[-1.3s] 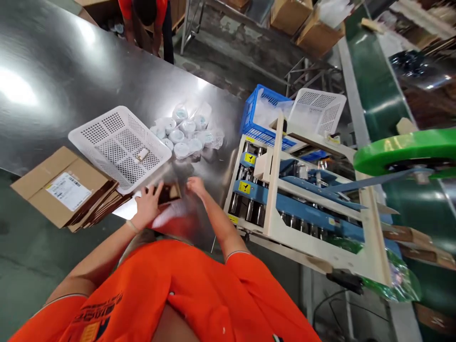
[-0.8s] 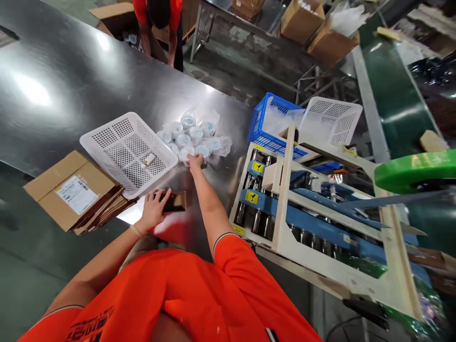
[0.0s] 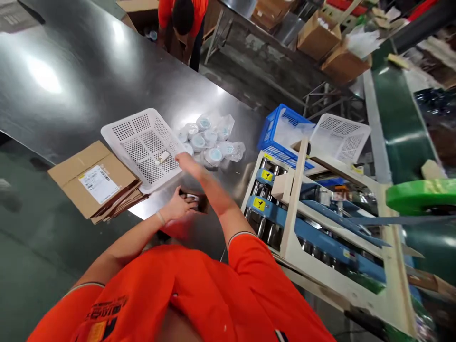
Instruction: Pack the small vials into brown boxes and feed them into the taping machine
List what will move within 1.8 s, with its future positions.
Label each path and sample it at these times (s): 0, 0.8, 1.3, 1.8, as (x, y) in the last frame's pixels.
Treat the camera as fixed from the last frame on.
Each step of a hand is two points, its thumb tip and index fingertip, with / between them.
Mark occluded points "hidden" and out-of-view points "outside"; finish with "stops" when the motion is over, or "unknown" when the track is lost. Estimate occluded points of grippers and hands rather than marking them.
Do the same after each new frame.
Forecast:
small white-labelled vial: (162, 157) (199, 205) (204, 208) (198, 204)
left hand: (194, 212)/(198, 207) (198, 215)/(196, 213) (202, 215)/(204, 205) (193, 203)/(192, 193)
right hand: (182, 166)/(177, 166) (202, 208)/(201, 208) (212, 209)/(209, 205) unknown

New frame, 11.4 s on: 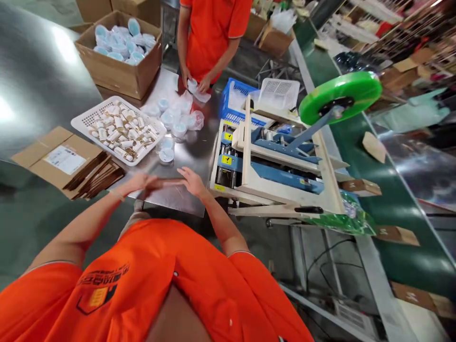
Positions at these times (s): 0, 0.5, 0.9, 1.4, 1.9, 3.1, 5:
small brown cardboard box: (166, 182) (181, 178) (179, 178) (179, 175) (157, 172) (167, 183) (171, 174)
left hand: (159, 175)/(150, 186) (182, 163)/(175, 170) (174, 172)/(170, 168) (179, 174)/(174, 165) (154, 184)/(149, 163) (158, 193)/(162, 176) (175, 182)/(175, 181)
right hand: (182, 180)/(176, 173) (175, 188)/(170, 183) (174, 177)/(172, 179) (175, 185)/(183, 164) (167, 179)/(168, 180) (169, 150)/(172, 146) unknown

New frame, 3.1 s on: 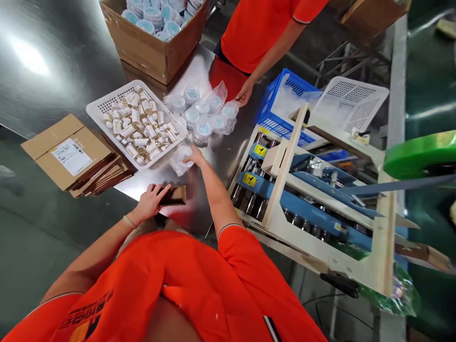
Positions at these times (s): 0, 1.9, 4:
small brown cardboard box: (173, 195) (180, 184) (272, 160)
left hand: (162, 204)/(170, 185) (183, 195)/(183, 193) (258, 177)/(269, 161)

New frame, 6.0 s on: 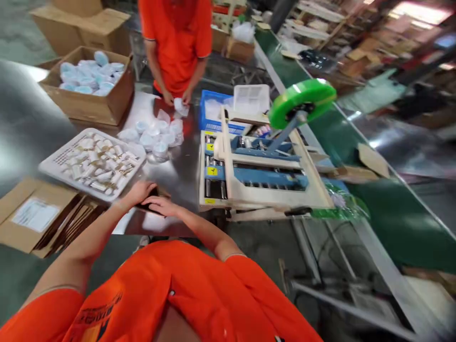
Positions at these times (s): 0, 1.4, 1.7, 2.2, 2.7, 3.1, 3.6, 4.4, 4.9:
small brown cardboard box: (150, 199) (136, 197) (135, 199) (145, 198) (150, 199) (149, 199) (140, 199) (153, 199) (156, 200)
bagged round blue-and-white container: (160, 149) (160, 149) (156, 155) (149, 166) (149, 199) (148, 200) hidden hidden hidden
small white-labelled vial: hidden hidden hidden hidden hidden (124, 167) (144, 198) (153, 199) hidden
left hand: (155, 187)/(153, 190) (137, 207)/(123, 190) (133, 212)/(129, 193) (148, 208)/(132, 187) (151, 208)/(152, 199) (153, 208)/(150, 205) (152, 208)/(148, 206) (144, 199)/(142, 193) (150, 197)/(149, 189)
right hand: (146, 212)/(141, 211) (148, 193)/(148, 194) unknown

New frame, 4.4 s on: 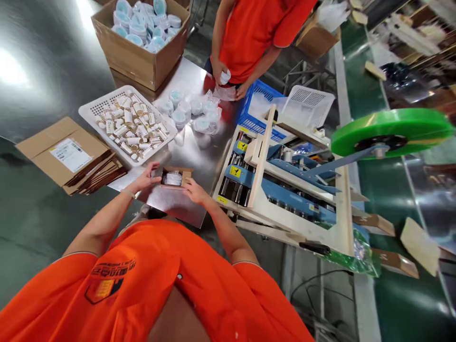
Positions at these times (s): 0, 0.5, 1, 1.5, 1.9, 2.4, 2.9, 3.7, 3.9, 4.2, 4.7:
small brown cardboard box: (172, 178) (175, 179) (210, 153) hidden hidden hidden hidden hidden hidden hidden hidden
small brown cardboard box: (63, 152) (63, 152) (63, 152) (63, 152) (63, 152) (108, 152) (175, 183) (189, 178) (191, 179) (185, 178) (167, 172)
left hand: (165, 176)/(164, 168) (171, 175)/(171, 166) (204, 160)/(204, 144) (229, 168)/(235, 156) (68, 170)/(57, 165) unknown
right hand: (183, 191)/(180, 188) (183, 182)/(181, 173) (199, 184)/(202, 180) (202, 185)/(202, 183) (158, 155)/(153, 153) (127, 147)/(127, 140) (189, 183)/(183, 178) (182, 178)/(182, 181) (186, 176)/(184, 176) (183, 191)/(188, 169) (176, 163)/(179, 166)

